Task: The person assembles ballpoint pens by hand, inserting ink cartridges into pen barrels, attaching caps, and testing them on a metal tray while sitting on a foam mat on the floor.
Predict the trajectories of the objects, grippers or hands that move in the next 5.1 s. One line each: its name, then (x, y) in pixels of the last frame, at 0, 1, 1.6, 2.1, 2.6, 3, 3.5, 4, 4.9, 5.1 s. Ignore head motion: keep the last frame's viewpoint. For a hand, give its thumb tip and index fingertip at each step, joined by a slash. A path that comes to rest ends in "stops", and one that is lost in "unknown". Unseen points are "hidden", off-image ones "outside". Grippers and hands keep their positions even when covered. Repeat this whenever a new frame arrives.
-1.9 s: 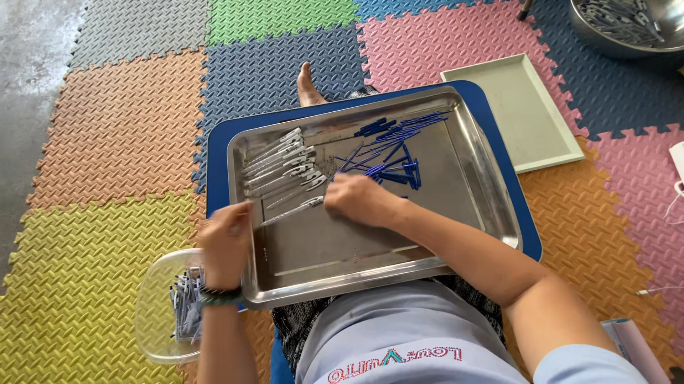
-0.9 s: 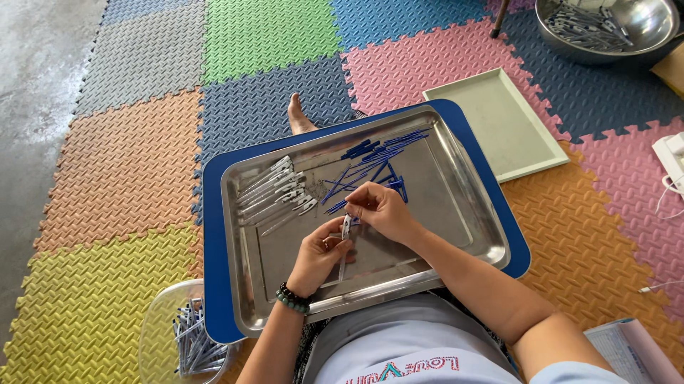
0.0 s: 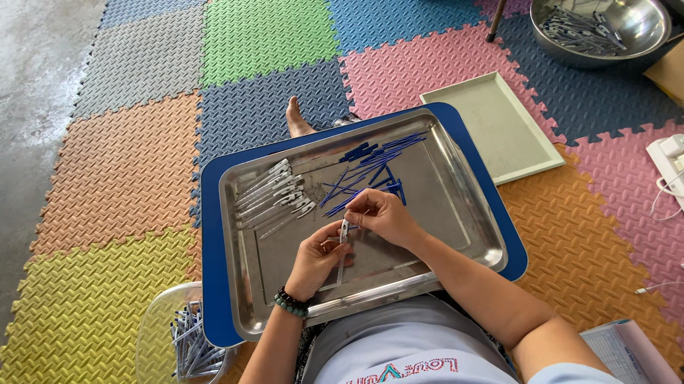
clear pen barrel with white clip: (342, 250) (341, 249) (331, 242) (336, 249) (336, 250) (336, 251) (349, 266) (340, 255) (334, 244) (332, 242)
thin blue ink cartridge: (350, 227) (350, 227) (353, 227) (353, 204) (354, 205) (357, 209) (375, 215) (348, 206) hidden hidden
left hand: (350, 246)/(345, 222) (347, 245)/(344, 223) (332, 232)/(327, 214) (339, 239)/(330, 209) (340, 241)/(333, 212) (341, 245)/(337, 214) (356, 264)/(361, 233) (344, 245)/(343, 217) (337, 236)/(325, 204) (332, 233)/(322, 205)
right hand: (348, 215)/(349, 206) (348, 219)/(345, 217) (364, 228)/(368, 224) (364, 202)/(361, 205) (368, 201)/(362, 202) (369, 204)/(364, 204) (363, 202)/(367, 182) (359, 200)/(355, 190) (366, 196)/(361, 191) (369, 204)/(371, 201)

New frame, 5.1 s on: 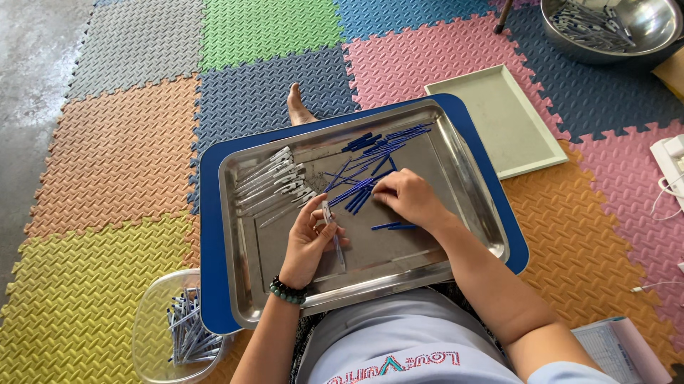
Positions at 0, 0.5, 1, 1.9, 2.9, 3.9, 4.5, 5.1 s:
clear pen barrel with white clip: (333, 233) (339, 240) (346, 247) (347, 247) (346, 245) (348, 232) (349, 228) (356, 228)
left hand: (334, 224)/(324, 195) (343, 230)/(335, 203) (353, 242)/(351, 212) (354, 242)/(352, 219) (353, 238)/(352, 221) (349, 236)/(352, 225) stops
right hand: (372, 196)/(373, 193) (367, 213)/(368, 211) (358, 212)/(356, 210) (359, 211)/(354, 189) (357, 206)/(352, 204) (365, 195)/(363, 203) (365, 195)/(366, 206) (365, 192)/(376, 212)

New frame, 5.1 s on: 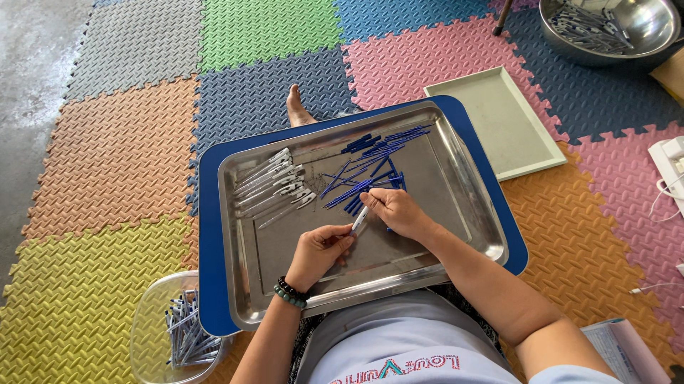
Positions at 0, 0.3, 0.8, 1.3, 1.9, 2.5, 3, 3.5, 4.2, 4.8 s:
clear pen barrel with white clip: (355, 229) (318, 224) hidden hidden hidden hidden hidden hidden hidden hidden
clear pen barrel with white clip: hidden hidden (286, 211) (288, 206) (335, 224) (332, 225) stops
left hand: (351, 241)/(351, 228) (313, 235)/(317, 217) (159, 292)/(151, 283) (288, 216)/(288, 204) (332, 231)/(335, 216) (332, 230)/(335, 218) (325, 227)/(325, 213) (328, 228)/(327, 214) (328, 230)/(323, 205) (327, 231)/(322, 204)
right hand: (365, 193)/(375, 214) (359, 190)/(364, 208) (339, 193)/(340, 193) (318, 208)/(320, 202) (338, 189)/(337, 182) (347, 195)/(339, 191) (368, 200)/(370, 196) (368, 202)/(372, 195) unknown

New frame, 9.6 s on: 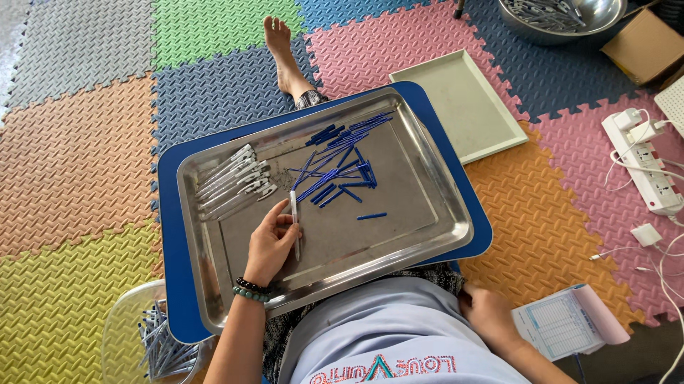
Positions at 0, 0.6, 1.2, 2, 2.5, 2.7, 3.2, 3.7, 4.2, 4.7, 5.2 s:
clear pen barrel with white clip: (295, 225) (296, 224) (296, 224) (295, 224) (295, 225) (294, 225) (295, 223) (296, 225) (296, 225) (306, 225) (310, 226)
folded bunch of banknotes: hidden hidden hidden hidden hidden hidden hidden hidden (535, 300) (480, 236) (434, 226)
left hand: (296, 227)/(289, 200) (296, 226)/(287, 200) (297, 226)/(288, 200) (295, 228)/(285, 202) (295, 227)/(287, 203) (294, 228)/(287, 204) (295, 227)/(288, 204) (295, 228)/(289, 204) (297, 227)/(291, 204) (304, 234)/(303, 221) (312, 229)/(315, 222)
right hand: (463, 297)/(464, 302) (460, 296)/(453, 296) (448, 293)/(446, 270) (460, 272)/(454, 268) (440, 290)/(442, 291) (445, 297)/(453, 294) (448, 293)/(438, 291) (448, 264)/(445, 269) (528, 286)/(526, 290) (491, 221)/(487, 227) (446, 223)/(450, 229)

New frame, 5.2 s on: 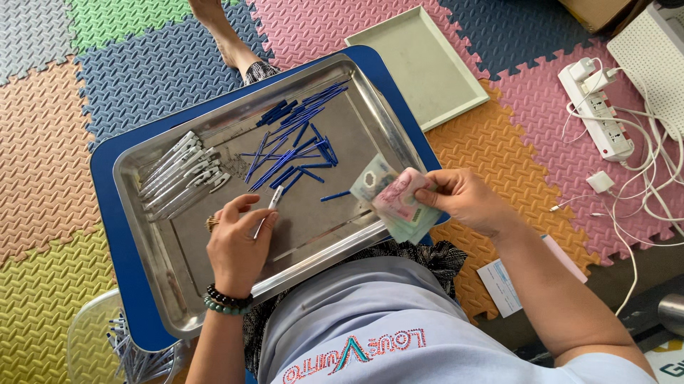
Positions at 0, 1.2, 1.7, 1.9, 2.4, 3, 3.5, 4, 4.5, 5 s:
clear pen barrel with white clip: (267, 212) (253, 222) (253, 222) (253, 222) (253, 222) (232, 198) (197, 190) (245, 208) (259, 214) (268, 213)
thin blue ink cartridge: hidden hidden hidden hidden hidden (305, 153) (293, 151) (285, 144) (282, 163) (264, 183)
left hand: (270, 215)/(273, 208) outside unknown
right hand: (409, 194)/(413, 200) (357, 215)/(349, 205) (356, 205)/(348, 193) (348, 193)/(340, 183) (302, 152)/(304, 149) (319, 150)/(319, 145) (308, 153)/(309, 147) (304, 127)/(302, 129) (302, 143)/(303, 145) (257, 166)/(259, 157)

